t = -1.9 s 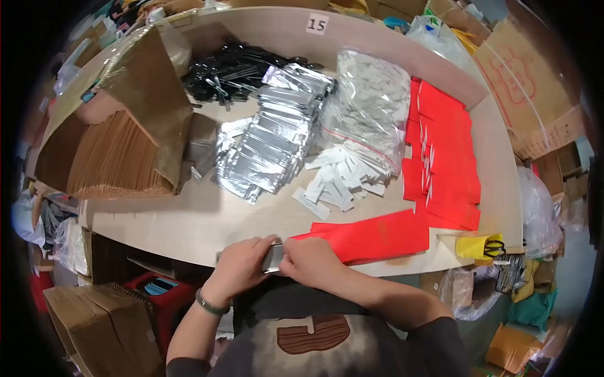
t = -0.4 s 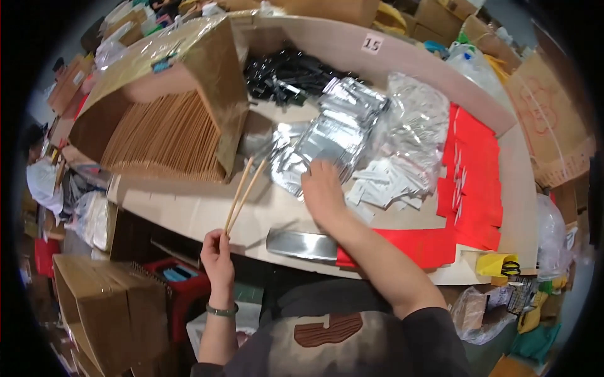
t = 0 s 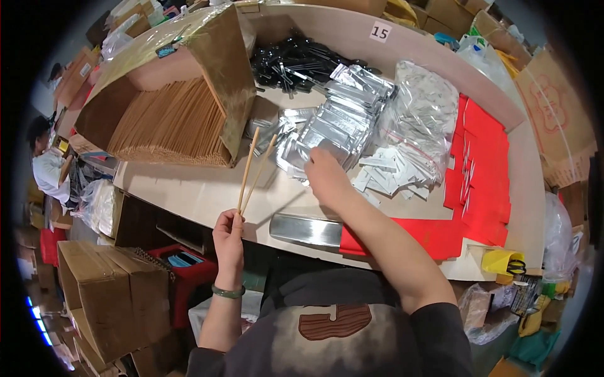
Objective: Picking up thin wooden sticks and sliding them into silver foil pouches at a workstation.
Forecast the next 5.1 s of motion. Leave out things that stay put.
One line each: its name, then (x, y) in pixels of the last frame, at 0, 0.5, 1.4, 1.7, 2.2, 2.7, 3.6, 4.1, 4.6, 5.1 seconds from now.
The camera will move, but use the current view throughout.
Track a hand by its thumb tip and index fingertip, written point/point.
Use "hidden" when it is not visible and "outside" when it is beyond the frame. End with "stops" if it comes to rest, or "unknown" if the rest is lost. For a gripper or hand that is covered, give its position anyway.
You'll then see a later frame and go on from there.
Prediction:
metal scoop: (307, 231) (307, 231) (325, 207) (410, 260) (336, 220) (324, 241) (299, 226) (299, 226) (299, 226) (338, 234)
red paper sleeve: (413, 237) (403, 237) (477, 198) (478, 202) (478, 202) (478, 202) hidden hidden hidden hidden
red paper sleeve: hidden hidden hidden (436, 230) (431, 225) (422, 233) (393, 230) (393, 230) (396, 230) (442, 227)
pair of wooden chopsticks: (253, 173) (276, 230) hidden hidden hidden hidden hidden hidden hidden hidden
pair of wooden chopsticks: hidden hidden hidden hidden hidden hidden hidden (202, 175) (315, 223) hidden
silver foil pouch: (308, 153) (301, 224) hidden hidden hidden hidden hidden hidden hidden hidden
silver foil pouch: hidden hidden hidden hidden hidden hidden hidden (293, 212) (316, 222) hidden
small white packet: hidden hidden hidden hidden hidden hidden (378, 165) (299, 202) hidden hidden
left hand: (236, 216)/(238, 215) (242, 227)/(242, 225) (310, 248)/(297, 231) (370, 282)/(373, 261) (307, 245)/(305, 219) (307, 255)/(316, 223) (199, 138)/(203, 132) (207, 217)/(210, 209) (295, 226)/(298, 216) (306, 239)/(306, 222)
right hand: (314, 179)/(310, 173) (337, 242)/(341, 230) (415, 231)/(420, 210) (381, 247)/(383, 227) (361, 227)/(371, 229) (334, 235)/(336, 228) (375, 171)/(376, 166) (311, 214)/(312, 205) (337, 248)/(342, 229) (363, 232)/(365, 220)

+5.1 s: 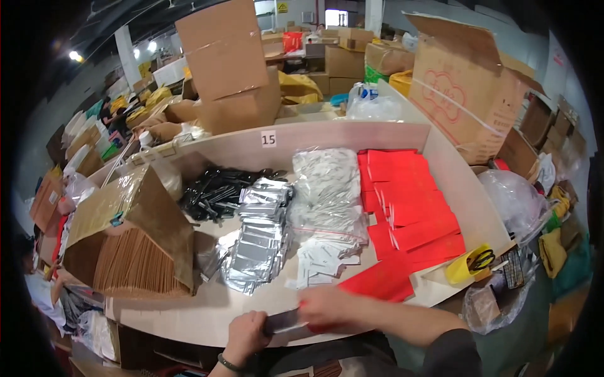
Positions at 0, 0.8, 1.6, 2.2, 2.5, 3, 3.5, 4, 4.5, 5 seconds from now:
metal scoop: (285, 322) (286, 316) (254, 327) (254, 327) (254, 327) (254, 327) (271, 295) (292, 308) (291, 331) (270, 327)
red paper sleeve: (363, 287) (419, 259) hidden hidden hidden hidden hidden hidden hidden hidden
red paper sleeve: hidden (338, 292) (304, 311) (304, 311) (316, 301) (328, 307) (414, 241) hidden hidden hidden
red paper sleeve: hidden hidden hidden hidden hidden hidden (357, 298) (369, 296) (365, 299) (346, 302)
pair of wooden chopsticks: hidden hidden hidden hidden (161, 271) (268, 320) hidden hidden hidden hidden
silver foil pouch: hidden hidden hidden (249, 321) (264, 328) (263, 318) hidden hidden hidden hidden
small white packet: hidden hidden hidden (250, 319) (263, 329) hidden hidden hidden hidden hidden
left hand: (271, 333)/(265, 320) (276, 342)/(265, 321) (171, 286)/(163, 276) (164, 262)/(160, 258) (171, 307)/(174, 310) (264, 324)/(259, 317) (266, 332)/(258, 322) (276, 336)/(267, 321) (268, 347)/(264, 323) (189, 296)/(183, 286)
right hand: (313, 313)/(311, 303) (313, 313)/(324, 309) (317, 263)/(320, 262) (260, 314)/(254, 306) (291, 330)/(288, 318) (297, 332)/(291, 316) (356, 273)/(360, 263) (316, 313)/(331, 308) (312, 316)/(318, 312) (325, 257)/(329, 253)

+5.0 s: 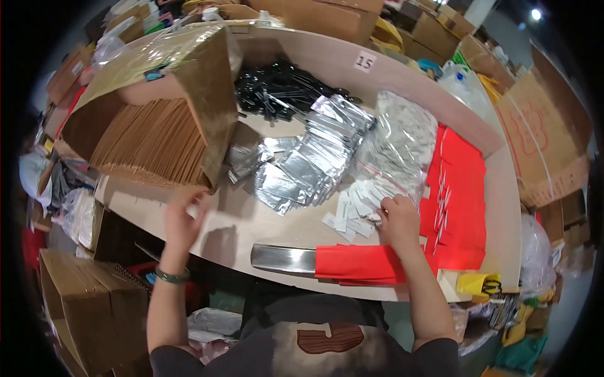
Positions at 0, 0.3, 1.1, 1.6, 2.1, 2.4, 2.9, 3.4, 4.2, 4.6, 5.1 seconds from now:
metal scoop: (285, 260) (285, 260) (285, 260) (298, 264) (382, 293) (322, 253) (311, 278) (274, 274) stops
red paper sleeve: (368, 262) (368, 262) (374, 270) (386, 267) hidden hidden hidden hidden hidden hidden hidden
red paper sleeve: hidden hidden hidden hidden (402, 286) (401, 272) (405, 271) (375, 274) (375, 274) (375, 274) (369, 277)
pair of wooden chopsticks: hidden hidden hidden hidden hidden hidden hidden hidden (175, 160) (236, 215) (297, 263)
silver foil pouch: hidden hidden hidden hidden hidden hidden hidden hidden (292, 191) (275, 258) (296, 259)
left hand: (207, 203)/(205, 190) (208, 187)/(202, 176) (267, 274)/(273, 266) (297, 273)/(293, 247) (340, 311)/(351, 289) (290, 276)/(286, 256) (271, 290)/(278, 265) (188, 174)/(184, 166) (185, 202)/(185, 198) (212, 251)/(218, 249) (286, 263)/(285, 257)
right hand: (374, 212)/(379, 210) (311, 188)/(314, 186) (310, 285)/(314, 266) (316, 282)/(312, 263) (352, 276)/(358, 268) (341, 269)/(355, 267) (327, 274)/(335, 272) (340, 218)/(345, 216) (302, 192)/(306, 189) (290, 249)/(295, 245) (316, 284)/(321, 266)

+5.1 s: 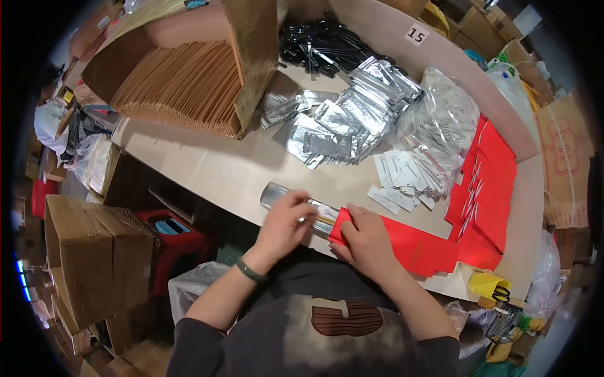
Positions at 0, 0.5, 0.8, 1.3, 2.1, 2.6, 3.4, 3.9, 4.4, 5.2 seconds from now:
metal scoop: (304, 209) (356, 225) (414, 264) (347, 235) (302, 217) (302, 217) (302, 217) (380, 245) (335, 231) (307, 226)
red paper sleeve: (401, 245) (440, 238) (487, 235) hidden hidden hidden hidden hidden hidden hidden
red paper sleeve: hidden hidden (445, 245) (437, 245) (415, 246) (415, 246) (408, 246) (481, 252) hidden hidden
red paper sleeve: hidden hidden hidden hidden hidden hidden hidden (425, 242) (416, 251) (402, 241)
silver foil pouch: hidden hidden hidden hidden (325, 149) (302, 215) hidden hidden hidden hidden
left hand: (310, 217)/(310, 211) (300, 232)/(302, 213) (351, 281)/(361, 261) (300, 250)/(311, 222) (226, 117)/(221, 116) (207, 123)/(209, 116) (336, 256)/(337, 213) (345, 275)/(351, 251) (303, 246)/(314, 218) (217, 122)/(215, 117)
right hand: (337, 246)/(347, 228) (385, 233)/(394, 227) (379, 264)/(384, 238) (365, 233)/(372, 234) (342, 166)/(337, 153) (325, 225)/(323, 215) (334, 243)/(338, 217) (384, 276)/(386, 244) (367, 234)/(376, 238) (337, 153)/(340, 151)

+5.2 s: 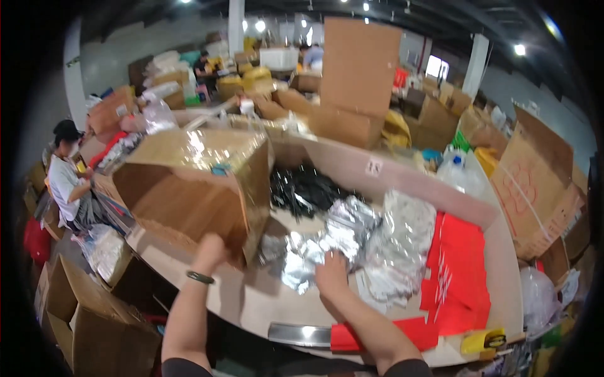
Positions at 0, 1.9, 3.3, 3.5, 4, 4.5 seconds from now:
metal scoop: (301, 335) (374, 355) (300, 337) stops
red paper sleeve: hidden (399, 337) (389, 341) (389, 341) (384, 337) (372, 337)
silver foil pouch: hidden hidden (292, 275) (299, 288) (301, 336) hidden
left hand: (225, 251)/(223, 246) (342, 367)/(346, 352) (241, 251)/(240, 247) (242, 253)/(239, 242) (240, 323)/(242, 323) (312, 335)/(311, 317)
right hand: (321, 277)/(323, 275) (359, 350)/(361, 332) (308, 282)/(308, 280) (305, 297)/(303, 290) (334, 351)/(339, 339) (325, 342)/(331, 328)

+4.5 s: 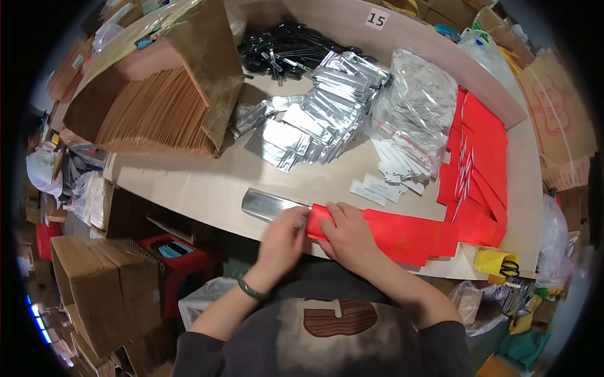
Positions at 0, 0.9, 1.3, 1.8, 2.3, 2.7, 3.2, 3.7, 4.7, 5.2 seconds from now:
metal scoop: (277, 207) (331, 208) (316, 215) (314, 230) (288, 222) (288, 222) (288, 222) (288, 222) (324, 194) (336, 214)
red paper sleeve: (379, 234) (479, 223) hidden hidden hidden hidden hidden hidden hidden hidden
red paper sleeve: hidden (421, 234) (409, 233) (404, 233) (385, 238) (385, 238) (392, 233) (388, 233) (481, 208) (487, 189)
pair of wooden chopsticks: hidden hidden hidden hidden hidden hidden (168, 108) (316, 226) hidden hidden
silver foil pouch: hidden hidden hidden hidden (322, 194) (299, 176) (300, 223) (313, 226) hidden hidden
small white packet: hidden hidden hidden hidden (342, 177) (304, 174) (298, 222) hidden hidden hidden
left hand: (306, 233)/(303, 209) (309, 244)/(304, 223) (283, 238)/(291, 209) (302, 234)/(306, 195) (186, 121)/(183, 110) (185, 134)/(188, 130) (156, 152)/(159, 148) (299, 230)/(305, 223) (292, 234)/(282, 217) (302, 244)/(302, 217)
right hand: (323, 241)/(328, 222) (357, 233)/(373, 233) (325, 237)/(332, 237) (338, 221)/(345, 221) (351, 187)/(353, 186) (310, 196)/(307, 189) (335, 238)/(337, 226) (329, 247)/(333, 230) (417, 204)/(423, 199) (360, 230)/(374, 234)

